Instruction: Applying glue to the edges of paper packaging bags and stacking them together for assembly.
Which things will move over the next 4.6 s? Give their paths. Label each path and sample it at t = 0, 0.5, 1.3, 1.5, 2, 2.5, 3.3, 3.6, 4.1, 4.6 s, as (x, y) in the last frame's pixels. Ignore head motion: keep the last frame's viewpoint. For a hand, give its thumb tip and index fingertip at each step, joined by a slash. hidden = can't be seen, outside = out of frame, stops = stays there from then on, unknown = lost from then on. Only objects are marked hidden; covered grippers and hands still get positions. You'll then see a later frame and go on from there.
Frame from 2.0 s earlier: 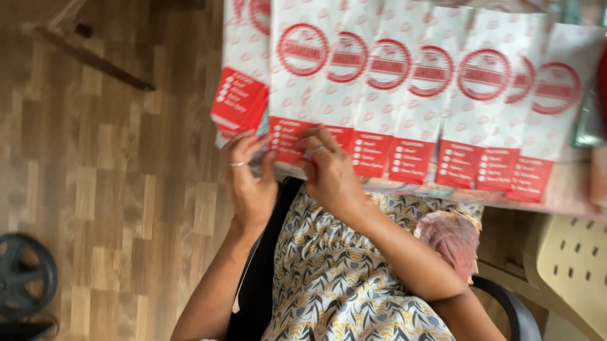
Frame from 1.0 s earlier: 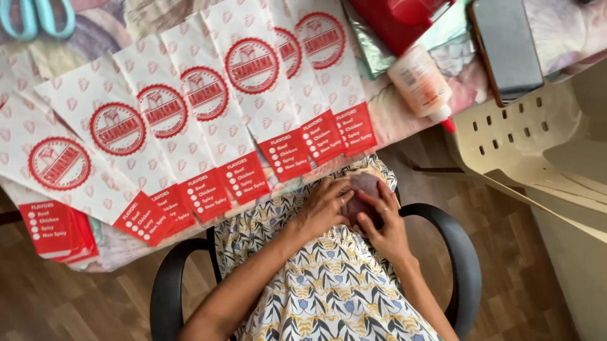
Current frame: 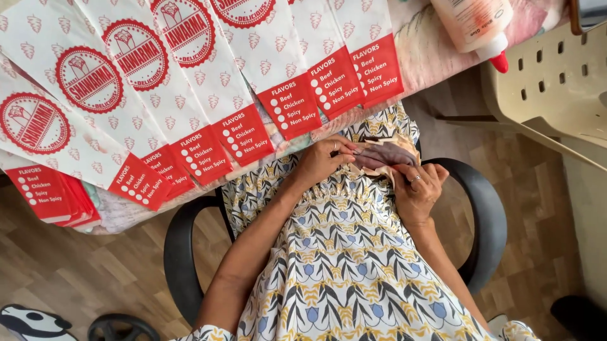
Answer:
bundle of shawarma paper bags: (194, 76) (194, 76) (194, 76) (194, 76) (194, 76) (194, 76) (194, 76) (184, 67) (187, 74) (206, 76)
pink cloth patch: (384, 156) (383, 155) (386, 162) (383, 156) (385, 161) (378, 158) (362, 172) stops
single shawarma paper bag: (46, 131) (46, 131) (46, 131) (46, 131) (46, 131) (46, 131) (46, 131) (59, 132) (73, 104) hidden
left hand: (355, 160)/(352, 156) (356, 160)/(350, 156) (354, 158)/(360, 150) (357, 166)/(361, 157) (358, 167)/(354, 158) (351, 165)/(352, 161) (137, 172)/(106, 171) (147, 145)/(81, 134) (127, 134)/(70, 125) (201, 108)/(153, 85)
right hand: (389, 165)/(397, 170) (397, 168)/(399, 172) (419, 173)/(427, 153) (398, 176)/(399, 156) (408, 190)/(411, 181) (387, 180)/(386, 172) (342, 105)/(341, 66) (292, 114)/(301, 52) (266, 82)/(289, 22) (232, 114)/(220, 47)

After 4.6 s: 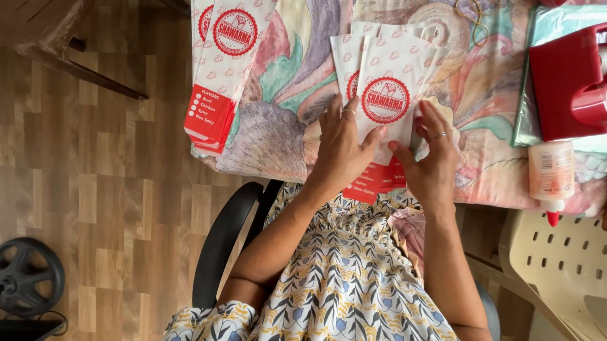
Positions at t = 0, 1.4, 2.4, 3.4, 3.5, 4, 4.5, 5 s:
bundle of shawarma paper bags: (383, 112) (373, 99) (370, 112) (371, 113) (369, 111) (368, 109) (357, 119) (359, 120)
left hand: (383, 128)/(353, 97) (351, 113)/(343, 92) (340, 119)/(335, 108) (333, 121)/(331, 91) (335, 121)/(332, 93) (354, 121)/(350, 84) (344, 125)/(350, 81) (346, 125)/(349, 81)
right hand: (391, 143)/(424, 105) (423, 145)/(422, 124) (458, 184)/(464, 179) (474, 175)/(484, 179) (464, 180)/(474, 180) (439, 182)/(487, 144) (482, 148)/(491, 149) (461, 156)/(468, 155)

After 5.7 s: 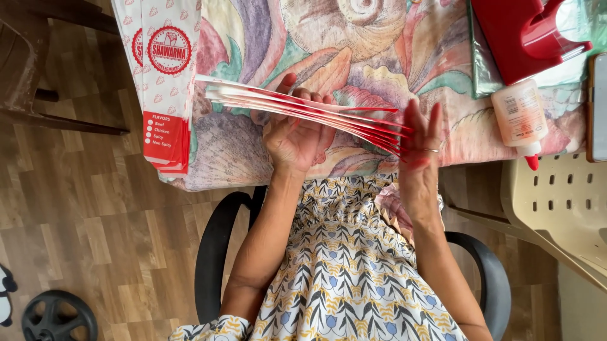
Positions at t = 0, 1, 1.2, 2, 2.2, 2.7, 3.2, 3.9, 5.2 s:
bundle of shawarma paper bags: (305, 111) (337, 130) (340, 130) (341, 129) (338, 128) (336, 129) (337, 126) (337, 127) (450, 318)
left hand: (297, 119)/(290, 75) (296, 128)/(263, 86) (300, 126)/(267, 88) (304, 127)/(272, 90) (303, 127)/(272, 90) (298, 122)/(269, 90) (293, 124)/(267, 94) (290, 120)/(268, 100) (477, 316)/(467, 300)
right hand: (426, 161)/(439, 103) (399, 151)/(448, 109) (438, 150)/(449, 132) (438, 134)/(441, 135) (432, 134)/(435, 135) (436, 140)/(441, 117) (402, 149)/(424, 119) (411, 149)/(417, 146) (465, 307)/(485, 300)

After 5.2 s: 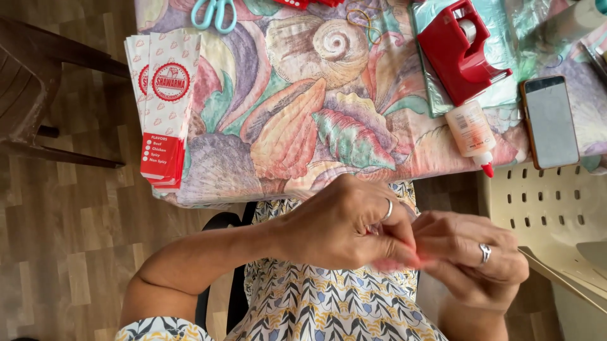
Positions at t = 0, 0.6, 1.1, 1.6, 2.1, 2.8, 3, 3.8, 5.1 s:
bundle of shawarma paper bags: (394, 262) (357, 238) (329, 242) (345, 214) (309, 143) (296, 127) (310, 43) outside hidden
pile of shawarma paper bags: (165, 106) (165, 106) (165, 106) (165, 106) (165, 106) (165, 106) (162, 93) (192, 104) (212, 114)
left hand: (419, 265)/(410, 252) (380, 197)/(377, 190) (366, 204)/(368, 196) (351, 205)/(348, 149) (255, 145)/(252, 128) (255, 124)/(239, 100) (138, 118)/(126, 101) (220, 135)/(197, 110) (335, 180)/(332, 170)
right hand: (413, 263)/(429, 257) (433, 222)/(433, 194) (383, 215)/(384, 210) (393, 180)/(401, 175) (390, 150)/(394, 144) (372, 130)/(372, 127) (388, 44)/(394, 38) (318, 11)/outside (330, 173)/(333, 164)

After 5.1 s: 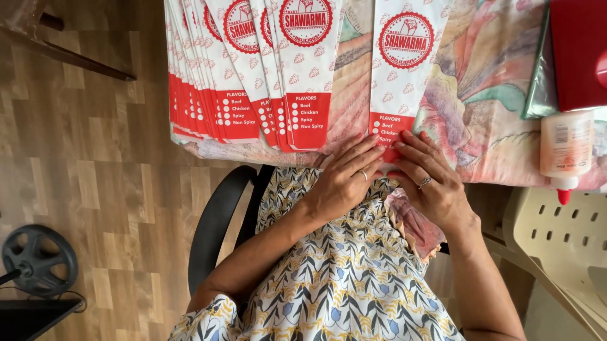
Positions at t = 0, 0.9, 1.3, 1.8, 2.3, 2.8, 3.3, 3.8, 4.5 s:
single shawarma paper bag: (402, 68) (400, 76) (408, 73) (460, 81) (464, 86) (467, 85) (467, 86) (488, 88) (503, 91)
single shawarma paper bag: hidden hidden hidden (372, 60) (374, 62) (376, 57) (409, 80) (427, 81) (433, 80)
left hand: (380, 172)/(381, 162) (377, 159)/(384, 158) (373, 159)/(382, 159) (380, 148)/(385, 122) (390, 134)/(370, 89) (375, 112)/(398, 75) (393, 139)/(394, 108) (421, 160)/(427, 129) (433, 161)/(437, 123)
right hand: (384, 172)/(392, 162) (392, 161)/(398, 163) (383, 162)/(380, 141) (459, 171)/(459, 155) (428, 171)/(436, 153) (424, 174)/(436, 154) (428, 174)/(441, 153) (450, 173)/(461, 150) (469, 175)/(479, 149)

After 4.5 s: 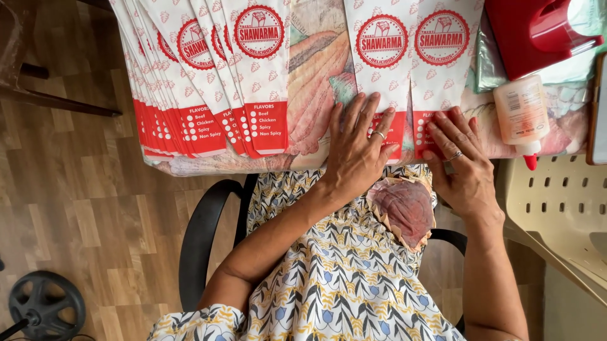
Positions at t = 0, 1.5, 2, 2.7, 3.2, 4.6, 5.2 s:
single shawarma paper bag: (440, 66) (439, 72) (440, 70) (427, 66) (422, 70) stops
single shawarma paper bag: (262, 64) (262, 64) (262, 64) (269, 67) (344, 65) (345, 77) (339, 74)
left hand: (396, 145)/(391, 107) (372, 155)/(384, 143) (379, 154)/(391, 132) (304, 138)/(296, 99) (343, 132)/(362, 100) (344, 155)/(344, 149) (276, 122)/(253, 100)
right hand: (426, 152)/(430, 125) (428, 150)/(419, 145) (425, 148)/(432, 132) (415, 145)/(426, 126) (377, 156)/(385, 134) (351, 153)/(354, 153) (356, 156)/(350, 147)

